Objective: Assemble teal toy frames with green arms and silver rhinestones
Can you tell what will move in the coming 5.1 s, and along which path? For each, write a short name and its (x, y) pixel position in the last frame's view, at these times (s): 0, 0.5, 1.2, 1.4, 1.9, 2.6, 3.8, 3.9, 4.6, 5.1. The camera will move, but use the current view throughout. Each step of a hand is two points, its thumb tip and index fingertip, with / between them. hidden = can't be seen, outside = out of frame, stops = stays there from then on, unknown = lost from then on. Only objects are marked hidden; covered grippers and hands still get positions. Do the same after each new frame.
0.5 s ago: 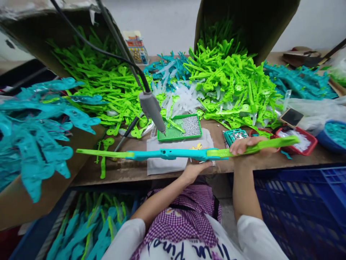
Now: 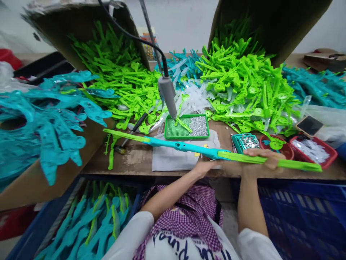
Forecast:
teal toy bow with green arms: (182, 147) (177, 151) (177, 155) (177, 158) (178, 162) (176, 159) (173, 155) (170, 154) (170, 154) (173, 152)
small hammer with black handle: (133, 131) (133, 131) (133, 131) (133, 131) (133, 131) (133, 131) (130, 130) (130, 130) (184, 177) (217, 178)
left hand: (226, 159)/(223, 152) (165, 161)/(164, 147) (159, 160)/(163, 153) (155, 160)/(161, 155) (152, 165)/(159, 158) (158, 162)/(163, 155) (130, 137)/(129, 134) (130, 138)/(130, 136) (179, 168)/(187, 171) (199, 157)/(201, 143)
right hand: (274, 152)/(265, 154) (248, 162)/(249, 154) (220, 159)/(217, 158) (221, 167)/(222, 161) (219, 173)/(221, 169) (206, 153)/(204, 150) (191, 145)/(192, 145) (182, 151)/(182, 150) (174, 159)/(173, 163) (218, 164)/(216, 161)

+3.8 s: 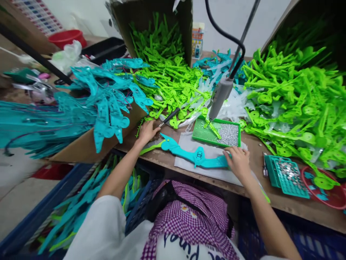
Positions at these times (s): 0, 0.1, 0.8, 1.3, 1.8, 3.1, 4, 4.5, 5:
small hammer with black handle: (165, 121) (165, 121) (223, 191) (249, 201) (239, 197) (273, 163) (178, 158) (164, 152) (175, 133)
left hand: (161, 127)/(160, 123) (160, 128)/(160, 126) (208, 174)/(216, 180) (225, 167)/(230, 153) (225, 166)/(229, 153) (226, 169)/(231, 156) (136, 156)/(136, 159) (136, 156)/(136, 159) (132, 160)/(130, 159)
right hand: (222, 152)/(221, 152) (214, 156)/(213, 155) (207, 163)/(202, 166) (250, 183)/(246, 178) (239, 181)/(236, 184) (286, 161)/(267, 160) (168, 157)/(175, 158) (151, 153)/(160, 151) (156, 130)/(161, 128)

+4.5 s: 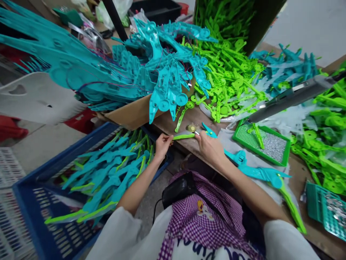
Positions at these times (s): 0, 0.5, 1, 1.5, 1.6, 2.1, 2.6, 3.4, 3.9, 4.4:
teal toy bow with green arms: (240, 159) (236, 158) (258, 158) (252, 153) (253, 154) (253, 145) (283, 140) (314, 147) (344, 208) (183, 188)
small hammer with black handle: (204, 142) (217, 125) (213, 125) stops
left hand: (174, 136)/(170, 139) (173, 140)/(169, 137) (178, 125)/(171, 127) (179, 122)/(171, 119) (184, 129)/(172, 121) (247, 144)/(243, 136) (291, 140)/(276, 140) (279, 151)/(288, 138) (327, 235)/outside (154, 211)/(157, 191)
right hand: (196, 139)/(200, 139) (202, 116)/(204, 115) (215, 149)/(207, 146) (274, 166)/(270, 155) (272, 164)/(266, 155) (294, 172)/(295, 162) (334, 170)/(329, 167) outside unknown

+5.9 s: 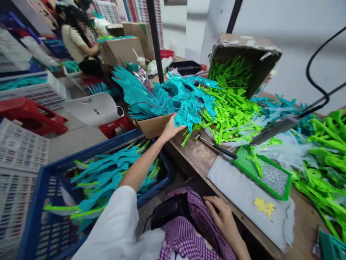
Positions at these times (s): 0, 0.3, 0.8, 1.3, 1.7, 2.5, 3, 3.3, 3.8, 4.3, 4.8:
teal plastic frame half: hidden (180, 77) (195, 32) (208, 17) (241, 129) (271, 228) (288, 169) (287, 170) (284, 169) (283, 167) (283, 171)
thin wire with flashing LEDs: hidden hidden hidden hidden hidden (245, 181) (262, 173) stops
right hand: (207, 201)/(202, 197) (215, 198)/(210, 193) (220, 175)/(215, 172) (209, 153)/(204, 146) (240, 160)/(244, 147) (268, 236)/(276, 237) (316, 215)/(309, 207) outside outside (316, 218)/(310, 215) (289, 191)/(284, 185)

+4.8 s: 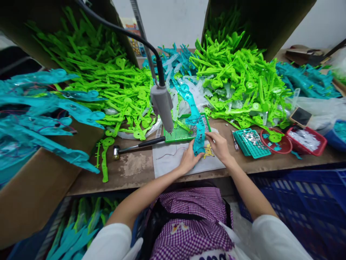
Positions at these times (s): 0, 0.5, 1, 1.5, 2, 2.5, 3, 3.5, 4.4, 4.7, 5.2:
teal plastic frame half: (197, 122) (198, 119) (197, 120) (197, 119) (210, 126) (215, 151) (209, 151) (216, 153) (265, 157) (253, 136) (245, 156)
thin wire with flashing LEDs: (171, 154) (171, 154) (171, 154) (171, 154) (171, 154) (171, 154) (171, 154) (171, 154) (171, 154) (185, 163) (183, 165)
left hand: (203, 153)/(195, 138) (203, 152)/(194, 139) (203, 152)/(194, 139) (203, 152)/(194, 139) (209, 171)/(203, 149) (211, 155)/(205, 147) (204, 152)/(198, 147) (207, 156)/(205, 147) (226, 204)/(219, 169) (190, 172)/(193, 174) (187, 167)/(186, 168)
right hand: (206, 136)/(202, 133) (225, 126)/(221, 124) (218, 127)/(217, 127) (201, 139)/(199, 138) (206, 142)/(211, 131) (222, 160)/(223, 145) (230, 167)/(233, 173) (234, 180)/(231, 178) (242, 165)/(256, 155) (249, 145)/(250, 136) (249, 159)/(243, 152)

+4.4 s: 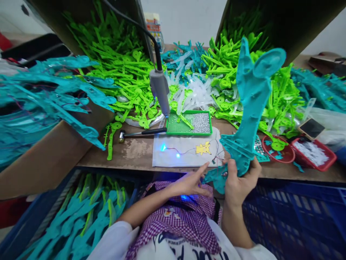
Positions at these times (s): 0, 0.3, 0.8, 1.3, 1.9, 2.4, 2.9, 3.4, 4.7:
teal plastic frame half: (241, 147) (238, 130) (230, 149) (183, 148) (182, 144) stops
thin wire with flashing LEDs: (179, 155) (179, 152) (178, 156) (155, 167) (155, 195) (196, 152) (196, 155) (194, 158) (173, 159)
left hand: (212, 197)/(212, 165) (183, 162)/(187, 166) (183, 159)/(182, 160) (150, 156)/(152, 164) (156, 189)/(148, 204) (205, 156)/(204, 146) (201, 155)/(201, 155) (200, 160)/(202, 159) (171, 153)/(175, 148)
right hand: (231, 161)/(247, 155) (240, 143)/(245, 137) (240, 158)/(237, 152) (195, 145)/(192, 142) (200, 169)/(199, 169) (203, 154)/(206, 153) (205, 152)/(203, 152) (203, 161)/(202, 158) (175, 159)/(174, 160)

